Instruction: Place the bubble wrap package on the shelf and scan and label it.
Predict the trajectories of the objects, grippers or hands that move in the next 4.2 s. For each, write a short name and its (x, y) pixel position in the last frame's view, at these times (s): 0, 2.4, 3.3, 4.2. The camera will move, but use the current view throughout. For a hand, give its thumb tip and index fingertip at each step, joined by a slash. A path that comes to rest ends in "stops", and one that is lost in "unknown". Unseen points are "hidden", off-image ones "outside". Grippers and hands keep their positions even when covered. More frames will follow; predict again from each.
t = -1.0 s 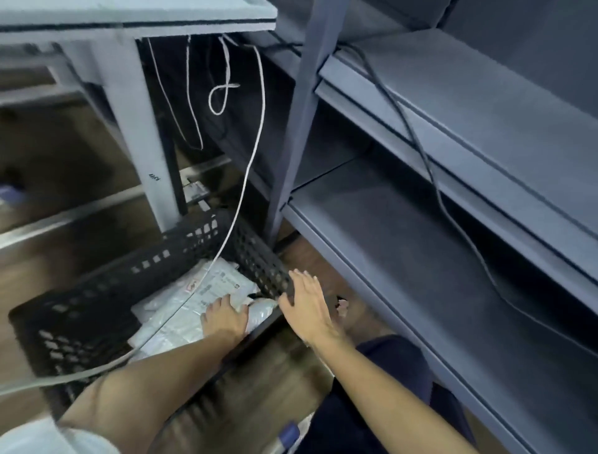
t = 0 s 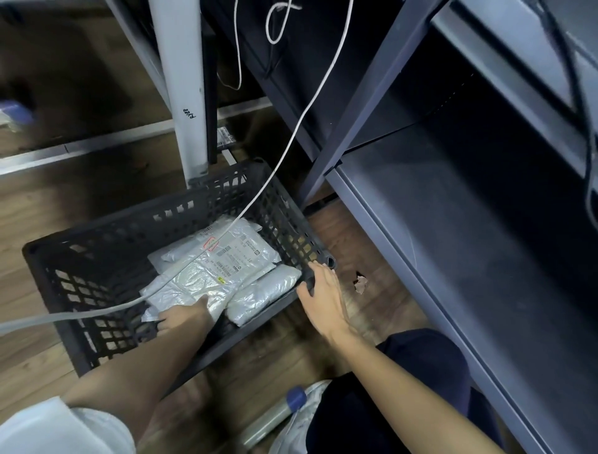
right hand: (302, 280)/(311, 259) outside unknown

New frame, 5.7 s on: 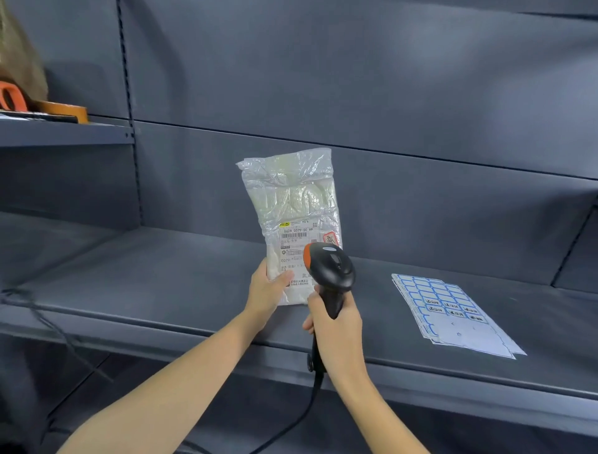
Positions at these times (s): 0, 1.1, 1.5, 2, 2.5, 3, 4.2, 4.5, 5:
long white plastic parcel with red sticker: (294, 223) (294, 226) (293, 227) (319, 211) (428, 222) outside outside outside outside
black and orange barcode scanner: (328, 290) (374, 283) (364, 283) (377, 300) stops
left hand: (289, 273)/(289, 257) (289, 273)/(285, 257) (289, 273)/(285, 256) (306, 260)/(303, 240) (392, 268)/(388, 242) outside outside outside outside
right hand: (310, 296)/(310, 293) (355, 280)/(369, 282) (352, 286)/(370, 283) (391, 277)/(406, 276) (501, 306)/(525, 292) outside outside outside outside

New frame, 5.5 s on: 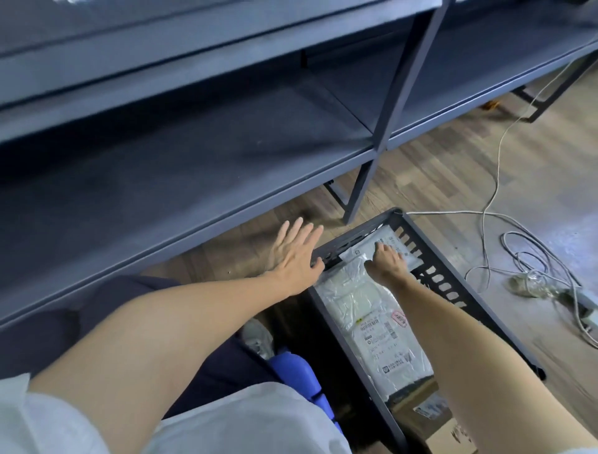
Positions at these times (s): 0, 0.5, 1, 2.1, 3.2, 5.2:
left hand: (321, 253)/(319, 219) (317, 103)/(320, 36) outside outside outside unknown
right hand: (372, 260)/(379, 244) (413, 71)/(429, 65) outside outside outside unknown

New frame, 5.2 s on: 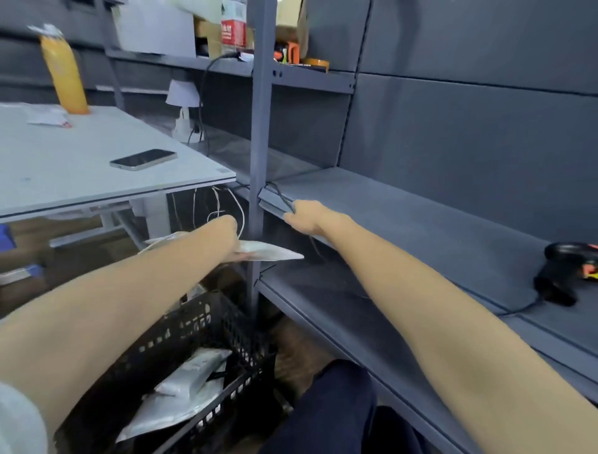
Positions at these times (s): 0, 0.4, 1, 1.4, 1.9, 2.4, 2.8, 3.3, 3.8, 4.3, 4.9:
square white bubble wrap package: hidden hidden (402, 152) (455, 149) (464, 139) (485, 146) (555, 143) outside outside (545, 180) (543, 186)
black and orange barcode scanner: (566, 271) (566, 271) (566, 271) (566, 271) (569, 275) (572, 274) (590, 260) (574, 259) (584, 248) outside outside
right hand: (288, 214)/(296, 215) (339, 188)/(342, 184) (443, 191)/(444, 196) (506, 203)/(510, 206) (567, 249)/(587, 255) (544, 267)/(558, 278) (579, 242)/(578, 244) (540, 257)/(539, 265) (536, 259)/(535, 264) (596, 267)/outside (582, 276)/outside

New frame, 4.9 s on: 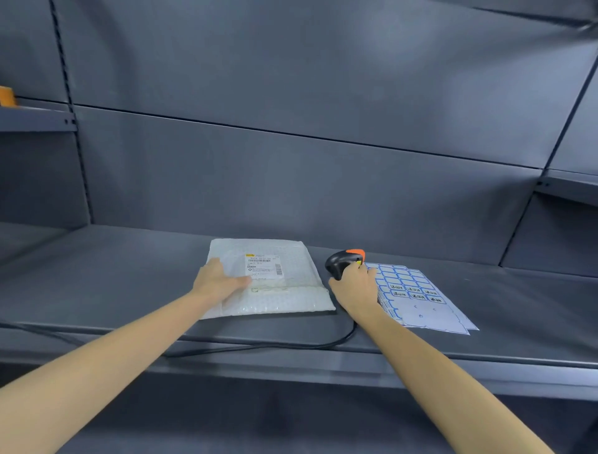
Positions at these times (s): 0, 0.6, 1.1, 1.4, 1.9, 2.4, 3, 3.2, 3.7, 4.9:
square white bubble wrap package: (267, 277) (225, 301) stops
sheet of blue-bordered labels: (423, 299) (417, 297) (431, 302) (429, 287) (297, 273) (279, 287) (273, 286) (270, 287) (264, 286) (203, 259)
small blue-bordered label sticker: hidden hidden hidden hidden (297, 263) (289, 276) (285, 278) (283, 277) (287, 271) (268, 283)
left hand: (250, 277)/(221, 264) (249, 277)/(221, 266) (249, 282)/(219, 270) (243, 263)/(233, 248) (274, 241)/(281, 246) (269, 260)/(273, 255) (264, 260)/(269, 256) (263, 263)/(265, 256) (255, 265)/(257, 256) (179, 254)/(181, 247)
right hand: (335, 277)/(350, 273) (423, 302)/(429, 303) (433, 302)/(459, 302) (442, 286)/(448, 280) (317, 262)/(321, 247) (278, 290)/(278, 266) (285, 280)/(281, 277) (283, 279)/(280, 277) (286, 274)/(281, 278) (268, 289)/(266, 294)

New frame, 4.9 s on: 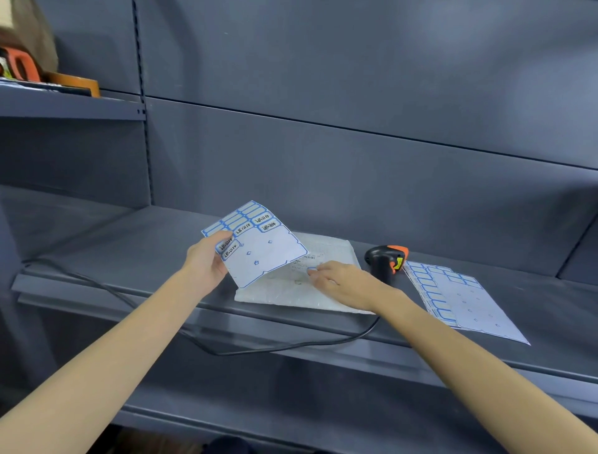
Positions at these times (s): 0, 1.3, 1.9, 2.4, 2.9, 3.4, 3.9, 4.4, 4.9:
square white bubble wrap package: (304, 274) (317, 274) (349, 233) outside outside outside outside outside outside
sheet of blue-bordered labels: (254, 242) (465, 301) (453, 304) stops
small blue-bordered label sticker: (313, 271) (318, 268) (351, 220) outside outside outside outside outside outside
left hand: (234, 236)/(235, 230) (284, 258)/(255, 258) (300, 219)/(282, 204) (519, 318)/(495, 290) outside outside outside outside outside
right hand: (314, 275)/(310, 281) (483, 308)/(493, 308) (487, 294)/(502, 269) outside outside outside outside outside outside

